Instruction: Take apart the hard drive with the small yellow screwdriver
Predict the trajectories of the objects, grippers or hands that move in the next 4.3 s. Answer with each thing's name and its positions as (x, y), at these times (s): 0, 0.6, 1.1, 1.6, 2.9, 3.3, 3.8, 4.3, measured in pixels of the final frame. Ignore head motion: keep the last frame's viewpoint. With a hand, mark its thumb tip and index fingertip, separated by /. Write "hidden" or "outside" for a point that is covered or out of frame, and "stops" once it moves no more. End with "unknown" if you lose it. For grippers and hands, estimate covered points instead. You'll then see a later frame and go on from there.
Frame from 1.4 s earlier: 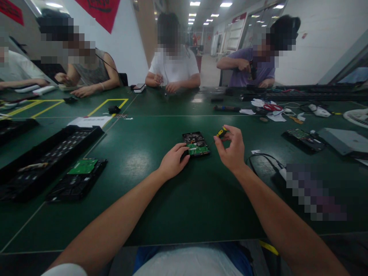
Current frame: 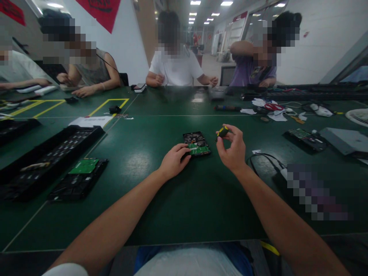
left hand: (190, 156)/(192, 150) (195, 164)/(198, 151) stops

